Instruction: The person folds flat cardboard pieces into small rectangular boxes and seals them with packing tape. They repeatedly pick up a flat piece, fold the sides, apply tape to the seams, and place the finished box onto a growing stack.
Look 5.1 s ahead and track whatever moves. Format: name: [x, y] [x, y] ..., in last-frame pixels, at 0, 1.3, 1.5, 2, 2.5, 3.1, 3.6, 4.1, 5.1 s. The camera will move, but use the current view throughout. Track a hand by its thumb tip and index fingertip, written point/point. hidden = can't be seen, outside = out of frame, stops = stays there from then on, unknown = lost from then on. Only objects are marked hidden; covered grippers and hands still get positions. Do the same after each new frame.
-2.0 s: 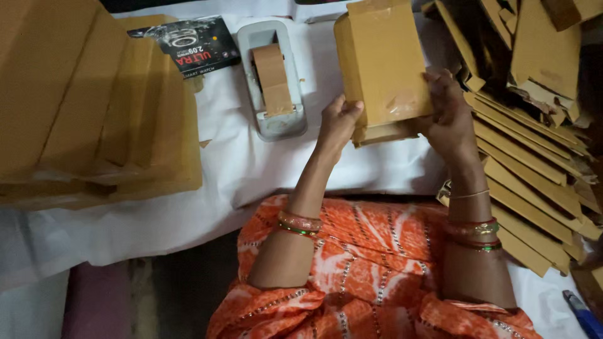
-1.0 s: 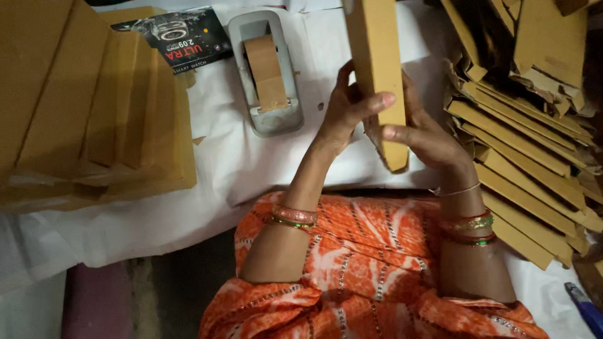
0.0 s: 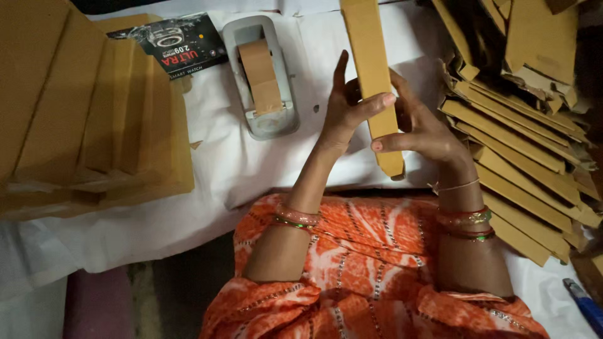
small brown cardboard box: [374, 85] [358, 118] [375, 73] [393, 69] [402, 67] [401, 87] [395, 86] [395, 81] [386, 100]
left hand: [385, 98]/[344, 55] [351, 93]/[352, 85] [361, 88]/[361, 74] [382, 102]/[366, 80] [398, 108]/[362, 60] [386, 94]/[329, 38] [390, 106]/[336, 49] [376, 98]/[355, 58] [372, 88]/[348, 63]
right hand: [374, 149]/[385, 69] [356, 167]/[382, 70] [378, 118]/[407, 60] [379, 104]/[421, 38] [387, 110]/[400, 57] [399, 100]/[407, 89] [404, 95]/[468, 57] [405, 90]/[441, 56] [429, 87]/[429, 69]

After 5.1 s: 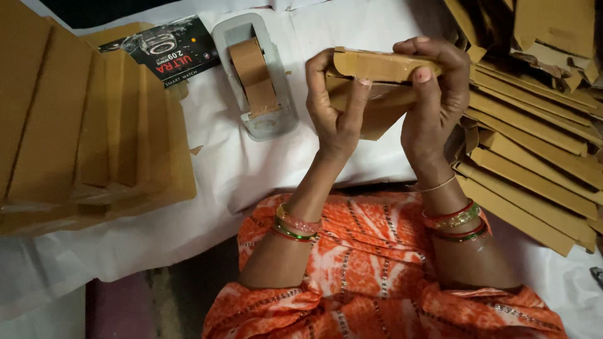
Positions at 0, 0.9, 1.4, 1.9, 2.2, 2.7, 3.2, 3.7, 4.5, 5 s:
small brown cardboard box: [379, 89] [375, 97] [371, 101] [373, 98] [368, 107] [362, 131] [367, 81] [375, 94] [371, 97] [369, 93]
left hand: [363, 78]/[336, 54] [358, 80]/[339, 41] [355, 90]/[368, 68] [377, 83]/[370, 68] [368, 77]/[359, 53] [330, 76]/[342, 81] [348, 63]/[306, 29] [373, 74]/[335, 51] [336, 69]/[338, 66] [337, 66]/[344, 47]
right hand: [422, 72]/[421, 52] [403, 65]/[409, 59] [391, 82]/[406, 81] [386, 96]/[404, 85] [406, 76]/[410, 58] [373, 127]/[371, 93] [377, 86]/[428, 25] [405, 68]/[408, 54] [433, 54]/[389, 38] [404, 73]/[391, 42]

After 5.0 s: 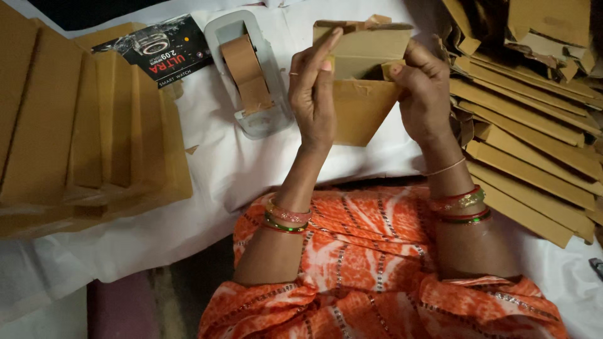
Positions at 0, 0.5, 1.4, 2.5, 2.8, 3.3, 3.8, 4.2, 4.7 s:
small brown cardboard box: [361, 89] [360, 93] [354, 100] [365, 80] [397, 48] [380, 58] [367, 95] [372, 98] [358, 94]
left hand: [327, 63]/[333, 43] [325, 68]/[319, 54] [338, 80]/[312, 46] [353, 77]/[294, 37] [321, 78]/[310, 38] [359, 75]/[344, 53] [366, 83]/[346, 47] [375, 81]/[368, 71] [362, 93]/[327, 72]
right hand: [395, 68]/[381, 37] [422, 45]/[393, 47] [376, 66]/[389, 60] [392, 66]/[418, 49] [458, 44]/[455, 47] [428, 48]/[409, 46] [372, 75]/[383, 60] [389, 60]/[388, 69] [373, 96]/[377, 75]

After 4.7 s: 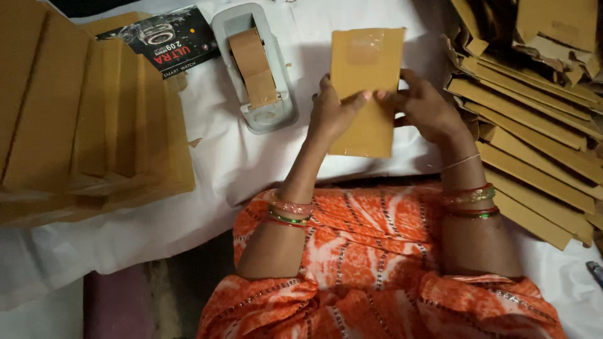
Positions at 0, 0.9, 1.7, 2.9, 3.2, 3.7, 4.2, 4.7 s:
small brown cardboard box: [365, 92] [382, 74] [285, 35] [141, 87] [133, 89] [178, 85] [379, 93] [368, 96]
strip of brown packing tape: hidden hidden hidden [252, 96] [259, 112] [322, 89] [442, 45] [366, 67]
left hand: [368, 92]/[334, 69] [371, 71]/[349, 52] [274, 42]/[233, 37] [166, 89]/[107, 84] [158, 89]/[105, 87] [175, 93]/[112, 85] [379, 82]/[371, 42] [364, 83]/[352, 52]
right hand: [380, 95]/[384, 74] [444, 43]/[409, 61] [465, 28]/[459, 36] [255, 103]/[262, 109] [258, 116]/[267, 123] [320, 93]/[323, 92] [450, 54]/[456, 50] [374, 79]/[378, 69]

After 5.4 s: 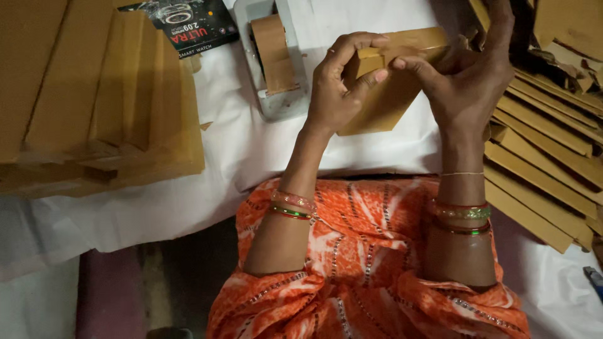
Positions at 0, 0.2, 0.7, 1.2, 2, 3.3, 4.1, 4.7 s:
small brown cardboard box: [394, 80] [396, 77] [406, 77] [411, 78] [416, 65] [596, 4] stops
long brown cardboard box blank: [570, 24] [570, 24] [570, 24] [570, 24] [570, 24] outside [389, 82] [380, 80]
left hand: [387, 70]/[382, 41] [384, 69]/[378, 36] [384, 80]/[387, 41] [404, 76]/[389, 58] [386, 104]/[363, 72] [372, 113]/[361, 92] [362, 106]/[353, 92] [347, 110]/[340, 92]
right hand: [404, 68]/[485, 7] [425, 61]/[483, 31] [386, 67]/[389, 54] [400, 72]/[401, 58] [389, 124]/[391, 91] [534, 27]/[556, 26] [372, 134]/[380, 116] [412, 118]/[424, 98]

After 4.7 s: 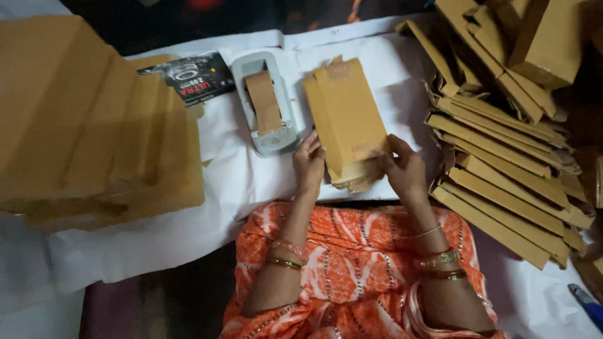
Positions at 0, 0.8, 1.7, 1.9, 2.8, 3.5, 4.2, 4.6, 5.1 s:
long brown cardboard box blank: [347, 122] [318, 106] [303, 130] [303, 140] [324, 130] [318, 133] [341, 145] [350, 152] [351, 155]
left hand: [324, 147]/[317, 131] [339, 141]/[322, 124] [313, 136]/[313, 114] [297, 122]/[297, 98] [331, 134]/[328, 102] [320, 119]/[314, 99] [314, 115]/[319, 100] [323, 113]/[298, 89] [336, 121]/[317, 92]
right hand: [381, 153]/[391, 135] [327, 169]/[334, 150] [319, 191]/[339, 133] [333, 212]/[339, 143] [352, 211]/[360, 131] [334, 188]/[354, 124] [343, 174]/[383, 108] [383, 128]/[400, 96] [384, 113]/[378, 95]

